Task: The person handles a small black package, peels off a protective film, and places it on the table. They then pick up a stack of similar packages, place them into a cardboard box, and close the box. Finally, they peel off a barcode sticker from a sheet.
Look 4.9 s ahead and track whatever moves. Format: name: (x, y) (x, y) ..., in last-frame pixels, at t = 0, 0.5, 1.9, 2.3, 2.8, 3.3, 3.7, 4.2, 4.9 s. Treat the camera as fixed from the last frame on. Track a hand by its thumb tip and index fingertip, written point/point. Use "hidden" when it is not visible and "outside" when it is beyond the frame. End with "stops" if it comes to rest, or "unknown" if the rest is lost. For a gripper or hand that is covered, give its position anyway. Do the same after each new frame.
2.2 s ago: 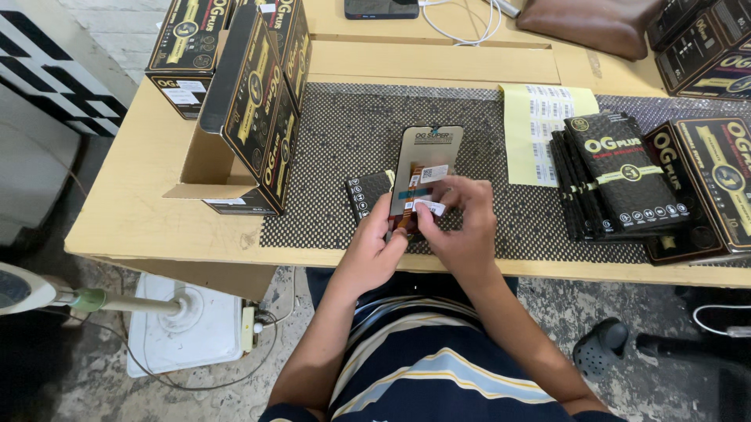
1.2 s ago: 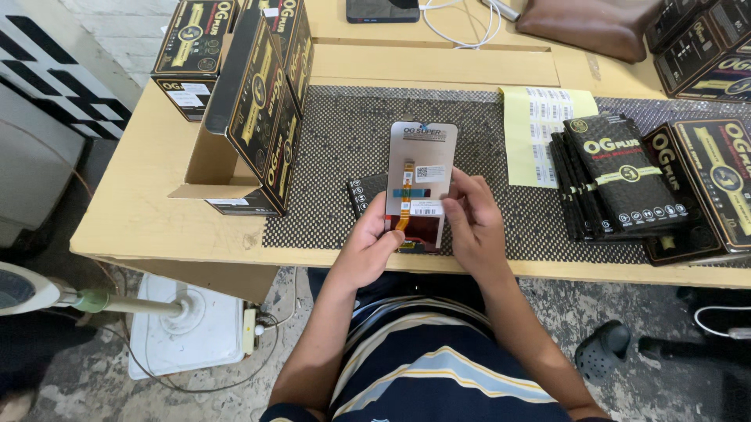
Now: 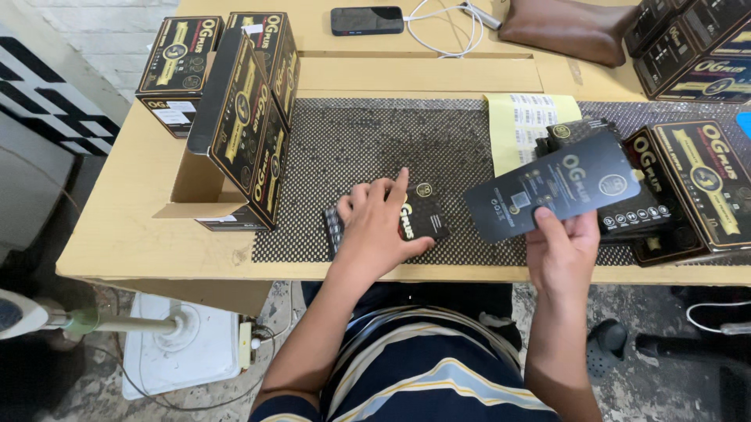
small black OG Plus package: (397, 219) (423, 227) (670, 164) (697, 158) (698, 155) hidden hidden hidden hidden
stack of black OG Plus packages: (610, 188) (610, 188) (610, 188) (610, 188) (602, 180) (564, 176) (566, 178) (476, 173) (438, 175)
left hand: (435, 253)/(405, 178) (451, 277)/(442, 193) (569, 239)/(546, 168) (618, 222)/(578, 161) (620, 221)/(568, 163) (571, 186)/(533, 154) (575, 176)/(544, 155) (451, 225)/(429, 150) (416, 245)/(383, 161)
right hand: (540, 216)/(571, 184) (528, 219)/(554, 189) (618, 244)/(641, 214) (632, 257)/(678, 230) (584, 246)/(686, 230) (596, 247)/(627, 218) (598, 179)/(596, 184) (479, 232)/(495, 173) (445, 239)/(442, 193)

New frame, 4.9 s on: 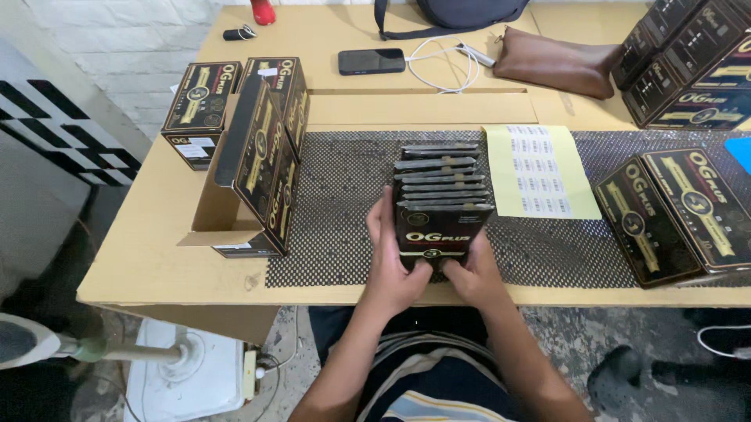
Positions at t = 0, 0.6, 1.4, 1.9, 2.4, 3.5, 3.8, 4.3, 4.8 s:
stack of black OG Plus packages: (440, 205) (456, 166) (447, 201) (446, 202) (447, 205) (453, 200) stops
left hand: (421, 272)/(389, 193) (468, 244)/(386, 170) (453, 268)/(387, 194) (455, 280)/(387, 196) (455, 285)/(392, 201) (450, 277)/(392, 199) (455, 279)/(391, 198) stops
right hand: (449, 266)/(445, 222) (459, 246)/(456, 205) (442, 263)/(441, 225) (434, 266)/(436, 233) (436, 269)/(441, 234) (459, 287)/(499, 224) (461, 291)/(498, 229) (471, 299)/(498, 237) (495, 287)/(513, 212)

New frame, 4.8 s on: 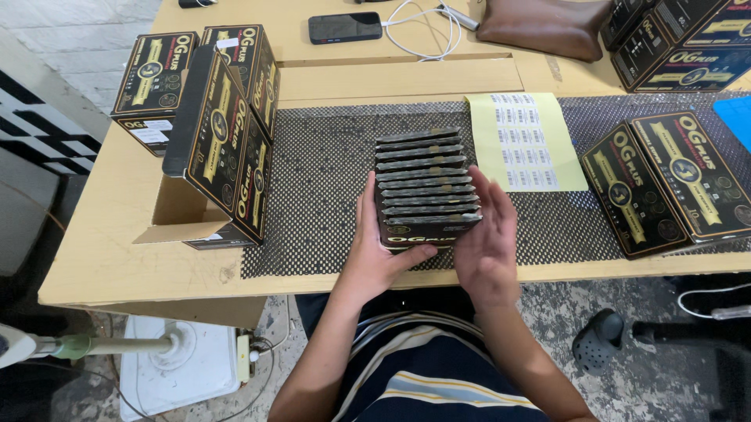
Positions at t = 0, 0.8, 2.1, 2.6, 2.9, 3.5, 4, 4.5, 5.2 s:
stack of black OG Plus packages: (425, 188) (427, 196) (425, 177) (487, 169) (587, 192) (655, 241) (520, 120) (437, 165) (450, 184)
black and gold OG Plus cardboard box: (212, 164) (212, 164) (212, 164) (256, 187) (363, 184) (410, 186) (403, 188) (406, 166) (426, 175)
left hand: (438, 265)/(369, 181) (435, 266)/(372, 182) (170, 265)/(120, 233) (216, 197)/(218, 195) (426, 190)/(423, 181) (468, 252)/(475, 226) (338, 189)/(344, 151) (347, 191)/(345, 135) (397, 201)/(380, 142)
right hand: (479, 269)/(496, 189) (436, 272)/(472, 154) (418, 242)/(417, 201) (509, 202)/(491, 162) (596, 249)/(593, 200) (638, 312)/(683, 251) (472, 213)/(486, 171) (466, 238)/(484, 143) (460, 266)/(471, 148)

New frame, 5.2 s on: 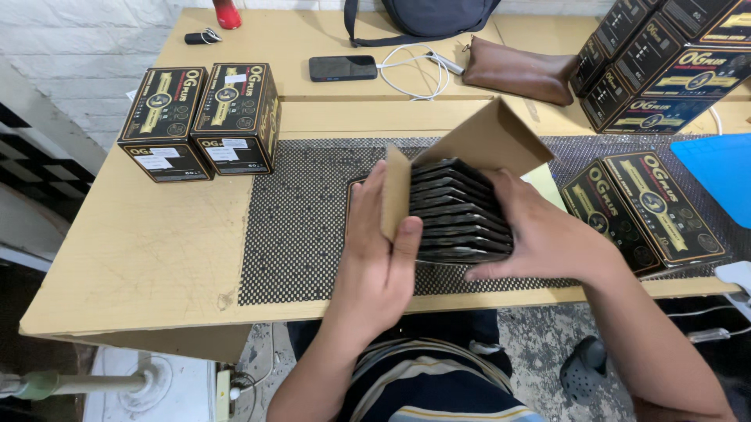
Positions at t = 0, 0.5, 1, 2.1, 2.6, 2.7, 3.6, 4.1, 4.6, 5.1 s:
stack of black OG Plus packages: (455, 213) (386, 218) (397, 217) (404, 228) (404, 228) (404, 228) hidden hidden hidden hidden
black and gold OG Plus cardboard box: (437, 205) (404, 213) (401, 222) (400, 222) (402, 225) (405, 229) (402, 226) (392, 226) (422, 229) (659, 209)
left hand: (415, 228)/(395, 175) (308, 242)/(317, 234) (313, 232)/(316, 212) (324, 222)/(313, 196) (347, 231)/(319, 185) (351, 230)/(326, 182) (362, 254)/(361, 234) (347, 255)/(357, 238) (385, 264)/(351, 216) (651, 286)/(655, 221)
right hand: (463, 290)/(470, 182) (400, 273)/(408, 180) (382, 290)/(374, 209) (488, 205)/(470, 191) (454, 231)/(465, 187) (454, 227)/(465, 187) (456, 252)/(458, 230) (448, 243)/(448, 216) (464, 286)/(505, 217) (673, 268)/outside

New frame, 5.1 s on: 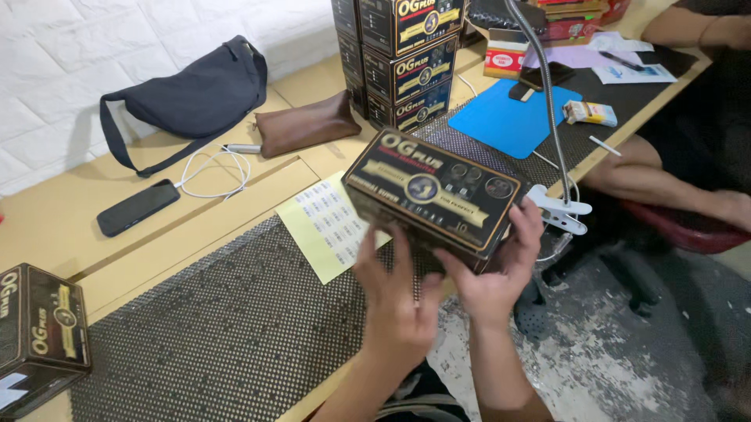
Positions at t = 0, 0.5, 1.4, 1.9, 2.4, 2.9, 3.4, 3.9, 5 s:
black and gold OG Plus cardboard box: (432, 197) (455, 175) (439, 159) stops
yellow sheet of barcode stickers: (330, 225) (330, 225) (330, 225) (328, 233) (268, 305) (262, 312) (231, 310) (234, 315) (225, 343)
left hand: (435, 284)/(400, 234) (478, 288)/(451, 223) (459, 295)/(444, 227) (375, 295)/(357, 272) (279, 376)/(290, 367) (267, 390)/(269, 382) (276, 381)/(288, 373) (261, 387)/(276, 372) (270, 395)/(269, 369)
right hand: (445, 255)/(515, 219) (477, 232)/(531, 190) (461, 247)/(513, 222) (389, 285)/(386, 282) (330, 340)/(317, 327) (319, 353)/(302, 345) (287, 368)/(267, 375) (283, 385)/(263, 357) (286, 381)/(276, 376)

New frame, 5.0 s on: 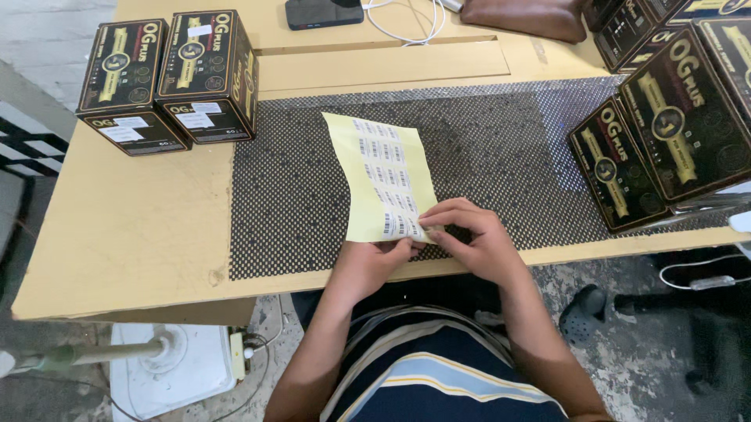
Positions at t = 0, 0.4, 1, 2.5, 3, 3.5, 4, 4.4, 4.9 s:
yellow sheet of barcode stickers: (383, 178) (389, 179) (407, 182) (408, 185) (406, 187) (397, 191) (389, 210) stops
small white barcode sticker: (420, 227) (437, 224) (531, 265) (519, 280) (515, 278) hidden hidden hidden hidden
left hand: (415, 242)/(414, 221) (416, 247)/(417, 227) (409, 243)/(416, 230) (409, 247)/(418, 237) (412, 245)/(421, 235) (401, 251)/(406, 230) (412, 274)/(404, 229) (414, 241)/(411, 212) (422, 247)/(415, 218)
right hand: (430, 239)/(424, 231) (441, 231)/(444, 230) (530, 279)/(535, 265) (508, 286)/(506, 273) (502, 297)/(504, 274) (464, 260)/(466, 237) (427, 249)/(422, 229) (426, 244)/(415, 239) (429, 253)/(431, 240)

